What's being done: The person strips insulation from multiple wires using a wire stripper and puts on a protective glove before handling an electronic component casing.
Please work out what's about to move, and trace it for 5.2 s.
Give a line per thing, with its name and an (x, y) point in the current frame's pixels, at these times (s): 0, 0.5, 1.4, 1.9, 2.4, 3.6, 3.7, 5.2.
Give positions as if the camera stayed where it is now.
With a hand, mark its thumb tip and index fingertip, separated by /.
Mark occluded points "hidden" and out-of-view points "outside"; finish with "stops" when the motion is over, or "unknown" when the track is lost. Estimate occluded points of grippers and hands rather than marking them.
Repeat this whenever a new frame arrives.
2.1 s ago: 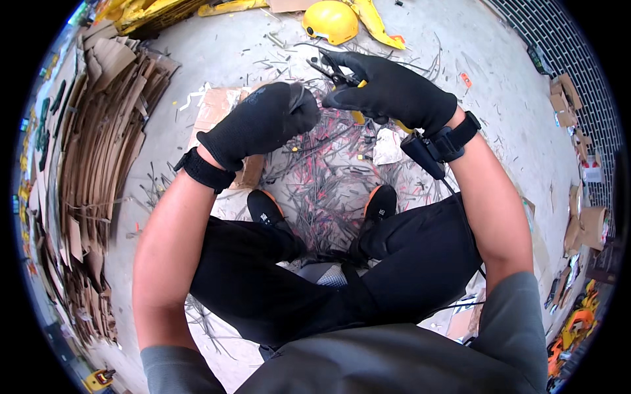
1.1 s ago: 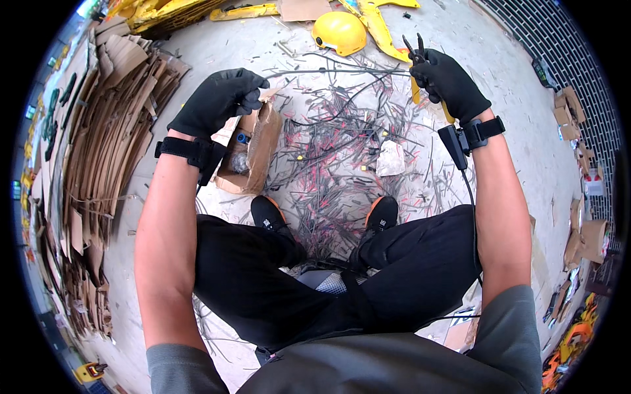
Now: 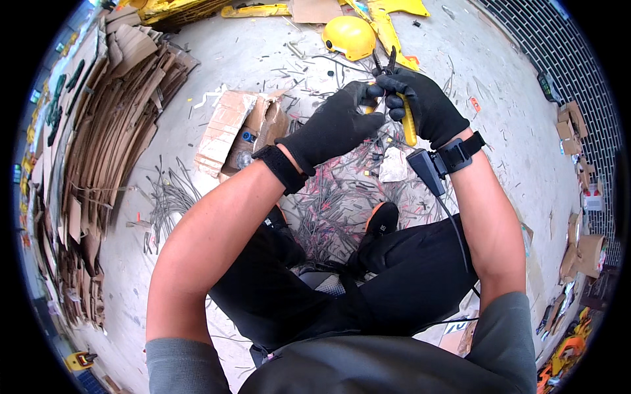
yellow-handled wire stripper: (388, 93) (383, 95) (352, 101) (356, 95) (368, 81) (380, 99) (381, 98) (369, 110)
thin black cable with red inner wire: (379, 98) (363, 104) (329, 77) (309, 62) (331, 62) (331, 67) (333, 67) (343, 94)
left hand: (382, 113)/(378, 97) (363, 123)/(370, 124) (317, 65)/(333, 81) (312, 69)/(320, 71) (335, 72)/(340, 80) (326, 77)/(335, 77) (328, 79)/(337, 78) (337, 93)/(347, 108)
right hand: (386, 77)/(374, 83) (381, 85)/(367, 90) (339, 112)/(340, 88) (341, 106)/(341, 79) (369, 71)/(349, 60) (379, 115)/(377, 122) (380, 114)/(377, 121) (369, 123)/(372, 112)

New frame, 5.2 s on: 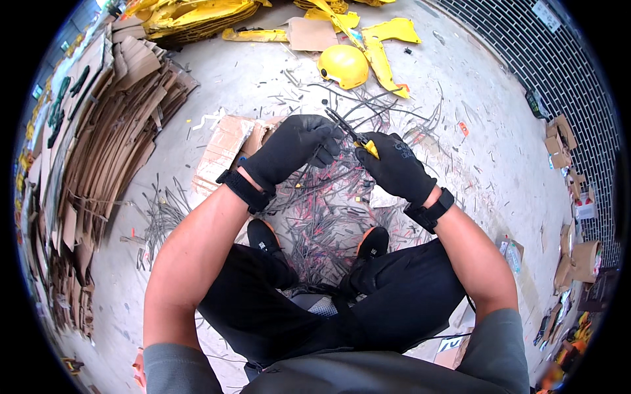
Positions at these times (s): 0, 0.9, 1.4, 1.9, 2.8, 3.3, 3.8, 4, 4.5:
right hand: (360, 153)/(363, 142) (360, 155)/(365, 152) stops

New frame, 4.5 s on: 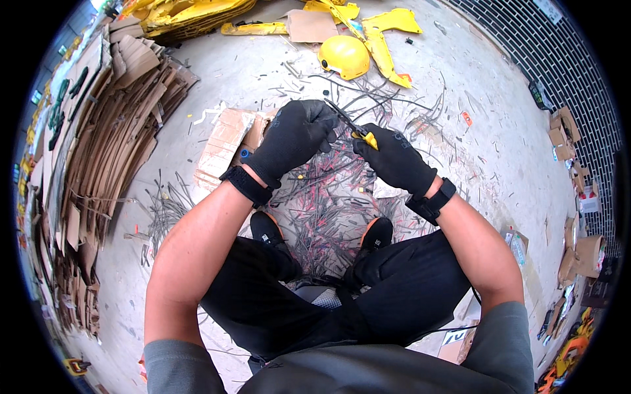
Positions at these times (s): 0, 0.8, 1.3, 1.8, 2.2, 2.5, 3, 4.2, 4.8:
yellow-handled wire stripper: (362, 134) (358, 132) (374, 124) (385, 111) (380, 114) (374, 119) (392, 107) (374, 102) (382, 99)
thin black cable with red inner wire: (342, 109) (337, 116) (306, 107) (355, 114) (355, 119) (356, 127) (367, 116) (357, 111) (378, 113)
left hand: (336, 121)/(332, 130) (337, 123)/(337, 136) (324, 64)/(339, 56) (338, 136)/(335, 135) (349, 146)/(339, 148) (352, 155)/(351, 151) (366, 138)/(354, 139) (358, 134)/(354, 134) (374, 142)/(371, 141)
right hand: (357, 145)/(362, 142) (352, 141)/(357, 132) (364, 136)/(367, 139) (368, 116)/(373, 126) (370, 122)/(376, 133) (370, 124)/(382, 127) (384, 115)/(394, 119) (369, 111)/(383, 108) (379, 106)/(388, 101)

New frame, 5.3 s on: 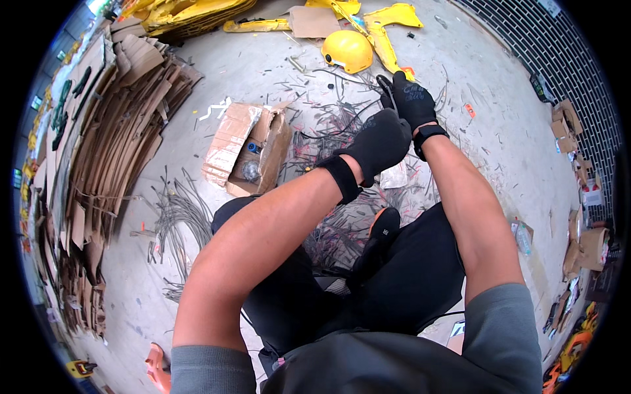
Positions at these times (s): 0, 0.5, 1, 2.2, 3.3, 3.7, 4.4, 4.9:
yellow-handled wire stripper: (387, 91) (387, 90) (391, 95) (400, 132) (385, 108) (394, 106) (396, 107) (376, 134)
thin black cable with red inner wire: (393, 102) (393, 102) (394, 107) (333, 81) (326, 94) (330, 103) (344, 104) (329, 119)
left hand: (400, 131)/(395, 132) (402, 135)/(393, 132) (393, 139)/(392, 138) (326, 110)/(340, 109) (284, 62)/(306, 56) (304, 118)/(307, 108) (328, 123)/(328, 131) (315, 111)/(320, 120)
right hand: (389, 93)/(398, 83) (391, 89)/(398, 81) (396, 92)/(401, 87) (391, 133)/(388, 131) (373, 93)/(360, 94) (384, 88)/(370, 92) (386, 90)/(372, 87) (365, 132)/(361, 128)

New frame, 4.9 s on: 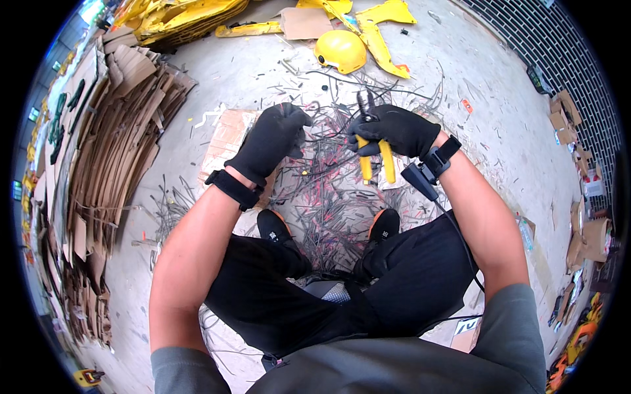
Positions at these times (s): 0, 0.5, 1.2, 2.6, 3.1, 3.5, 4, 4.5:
yellow-handled wire stripper: (372, 138) (352, 110) (350, 136) (348, 129) (348, 129) (348, 122) (345, 121) (338, 100)
thin black cable with red inner wire: (323, 125) (317, 111) (304, 99) (315, 111) (316, 113) (312, 118) (318, 120) (315, 107)
left hand: (308, 118)/(313, 127) (317, 110)/(330, 119) (310, 101)/(315, 108) (326, 118)/(327, 126) (326, 119)/(327, 127) (328, 129)/(328, 137) (337, 120)/(340, 128) (332, 110)/(336, 123)
right hand: (361, 137)/(356, 133) (340, 106)/(328, 98) (342, 152)/(337, 142) (339, 133)/(347, 146) (338, 131)/(348, 143) (342, 130)/(356, 129) (336, 148)/(344, 112) (360, 107)/(357, 92)

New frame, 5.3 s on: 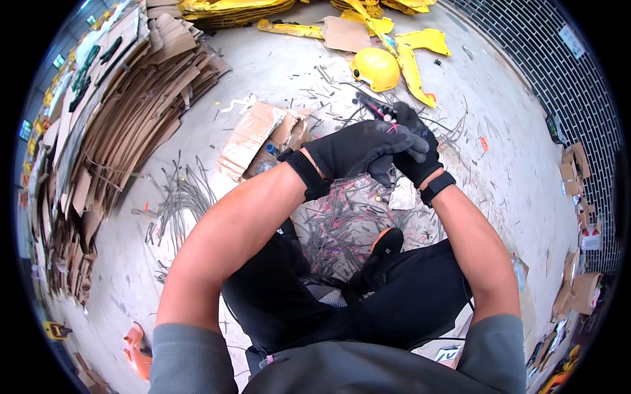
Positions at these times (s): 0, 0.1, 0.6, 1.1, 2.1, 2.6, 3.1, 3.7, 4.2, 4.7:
yellow-handled wire stripper: (385, 111) (401, 95) (405, 112) (393, 122) (371, 141) (416, 133) (414, 112) (426, 122) (428, 144) (369, 192)
thin black cable with red inner wire: (388, 122) (390, 107) (330, 54) (389, 97) (360, 124) (370, 126) (342, 115) (345, 116) (316, 140) (291, 141)
left hand: (409, 148)/(423, 152) (399, 136)/(412, 142) (287, 5)/outside (374, 94)/(392, 74) (357, 143)/(355, 140) (366, 138)/(367, 135) (355, 130)/(368, 121) (357, 114)/(369, 107) (318, 111)/(330, 109) (298, 121)/(308, 113)
right hand: (386, 132)/(395, 112) (403, 113)/(415, 91) (415, 126)/(420, 113) (399, 129)/(403, 109) (383, 138)/(384, 131) (428, 141)/(433, 130) (417, 130)/(427, 118) (420, 135)/(422, 127) (429, 156)/(430, 151) (372, 199)/(374, 185)

